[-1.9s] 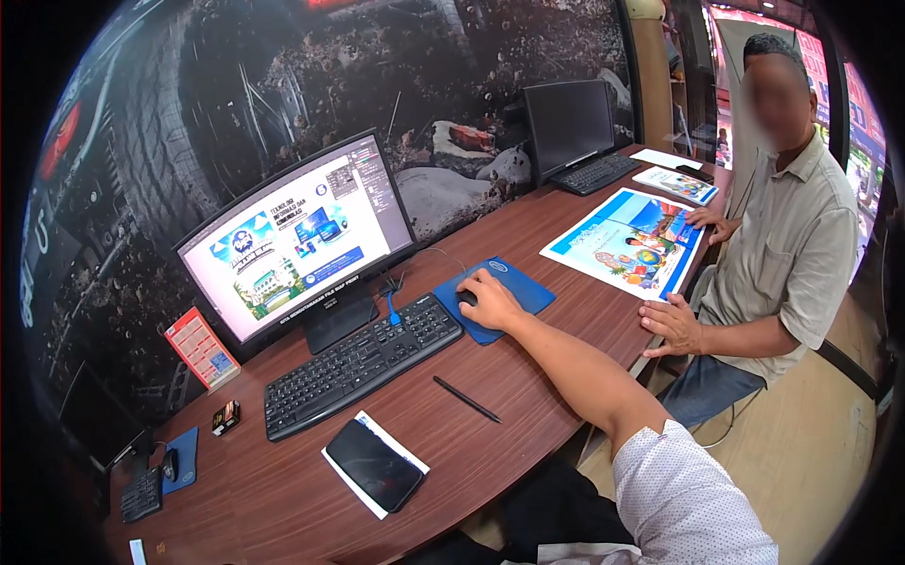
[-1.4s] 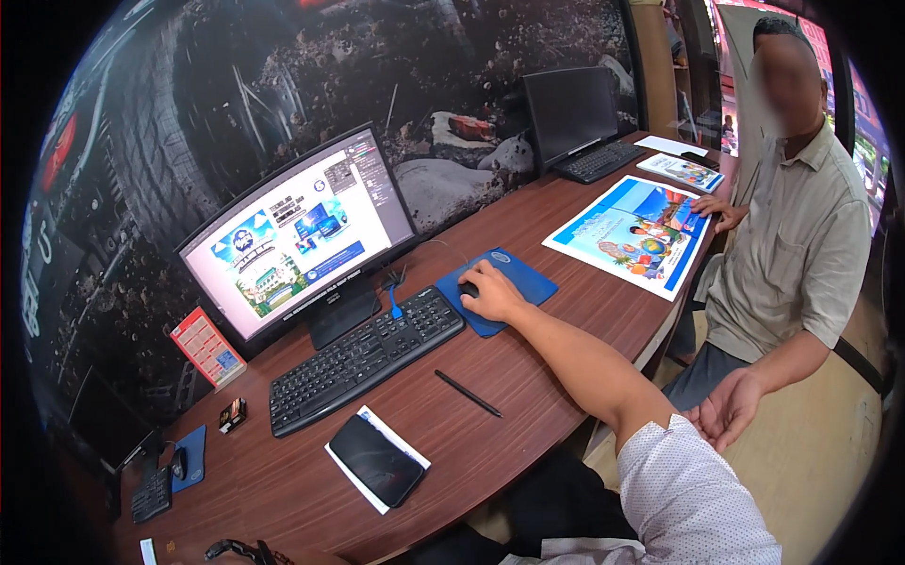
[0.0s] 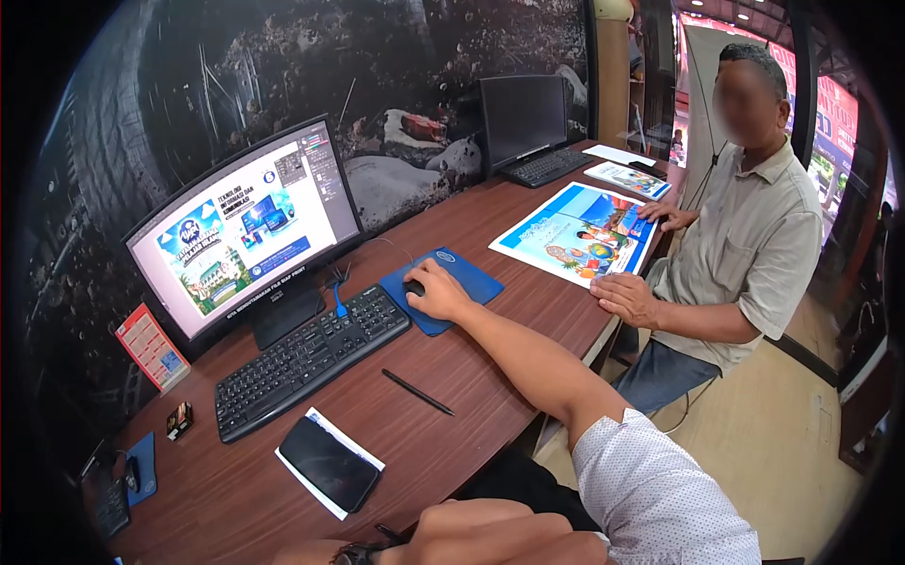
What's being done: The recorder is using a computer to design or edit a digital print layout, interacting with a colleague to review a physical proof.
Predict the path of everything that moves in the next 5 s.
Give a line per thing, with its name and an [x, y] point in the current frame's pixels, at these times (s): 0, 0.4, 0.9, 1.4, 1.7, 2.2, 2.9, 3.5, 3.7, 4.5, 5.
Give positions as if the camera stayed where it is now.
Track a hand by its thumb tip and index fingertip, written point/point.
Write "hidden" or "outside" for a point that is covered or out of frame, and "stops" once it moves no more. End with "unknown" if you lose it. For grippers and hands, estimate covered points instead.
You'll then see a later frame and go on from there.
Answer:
left hand: outside [666, 550]/[656, 560] [606, 526]/[640, 471] [440, 511]/[431, 416] outside outside outside outside outside outside outside

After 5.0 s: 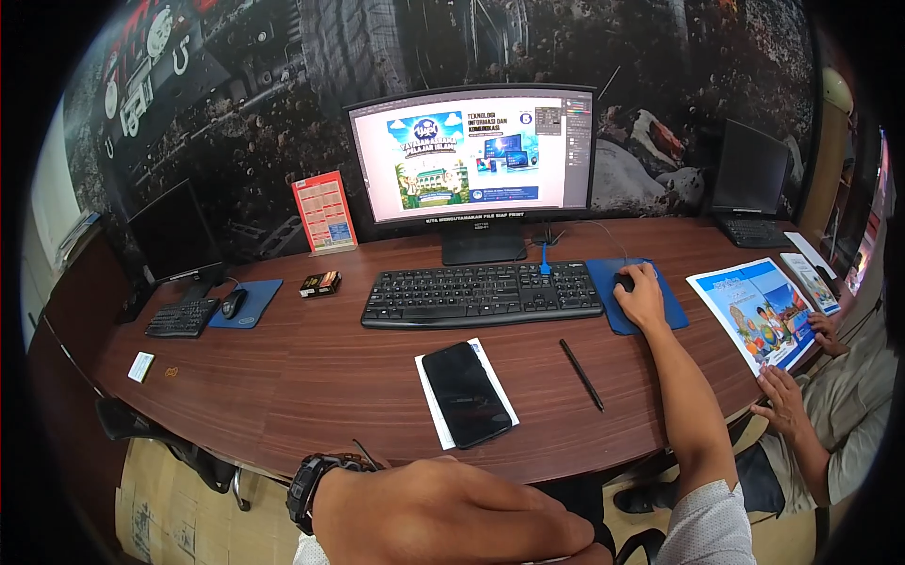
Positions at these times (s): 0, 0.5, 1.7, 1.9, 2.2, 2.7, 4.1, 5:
left hand: outside outside outside outside outside outside [428, 307]/[392, 289] [424, 304]/[416, 294]

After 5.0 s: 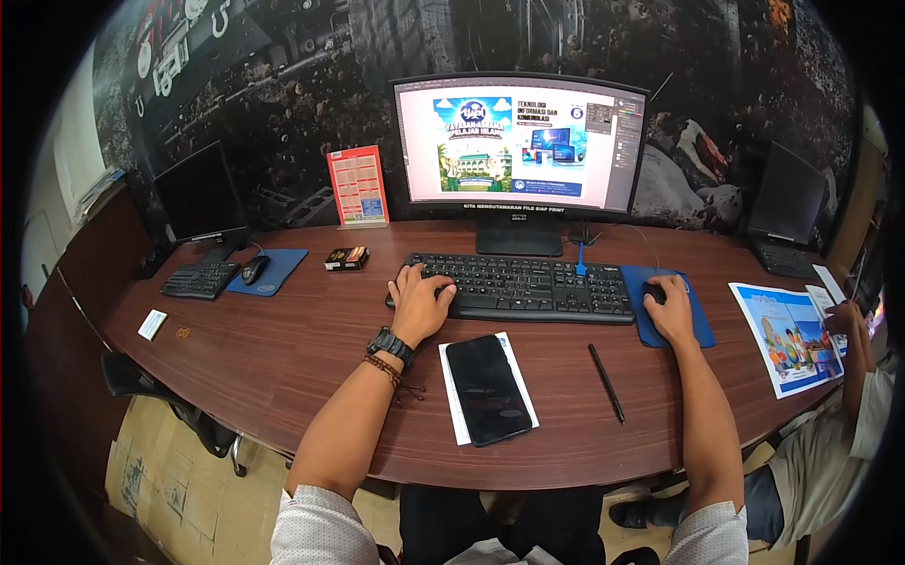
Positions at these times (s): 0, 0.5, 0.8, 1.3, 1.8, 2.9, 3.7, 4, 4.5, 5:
left hand: [453, 291]/[446, 279] [459, 290]/[450, 283] [468, 301]/[449, 285] stops

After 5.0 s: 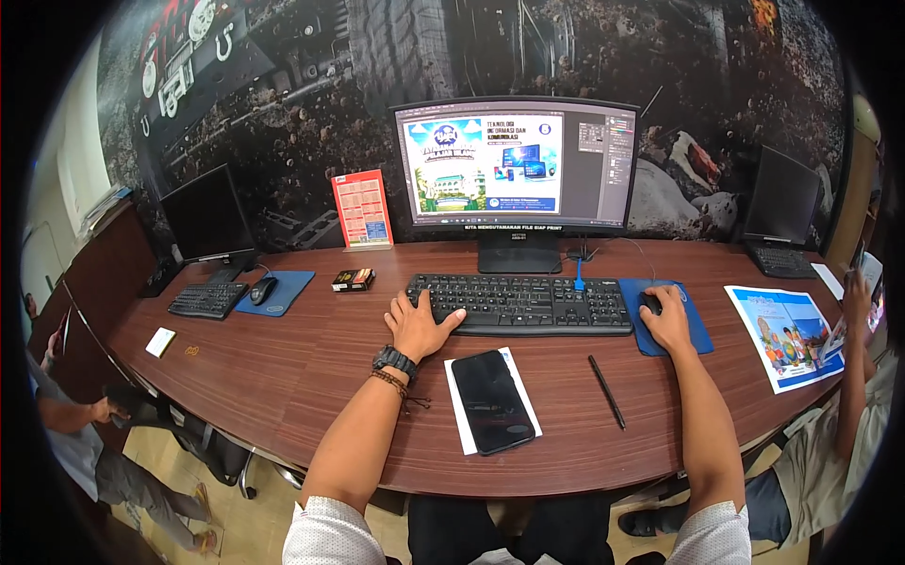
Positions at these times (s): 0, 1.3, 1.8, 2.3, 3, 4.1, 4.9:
left hand: [462, 314]/[424, 292] [459, 293]/[432, 277] [453, 292]/[431, 275] [455, 306]/[429, 285] [463, 309]/[430, 293] unknown

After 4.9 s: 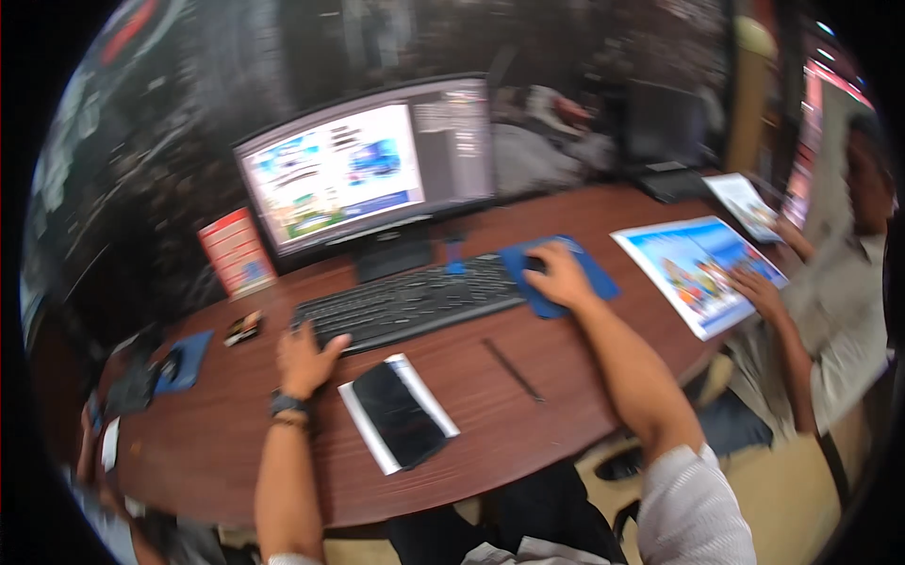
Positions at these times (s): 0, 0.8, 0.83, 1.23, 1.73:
left hand: [344, 341]/[307, 324] [332, 339]/[296, 319] [331, 338]/[296, 318] [308, 300]/[287, 280] [150, 334]/[172, 281]
right hand: [529, 275]/[531, 253] [523, 275]/[526, 253] [524, 274]/[528, 253] [524, 272]/[530, 249] [552, 214]/[550, 205]

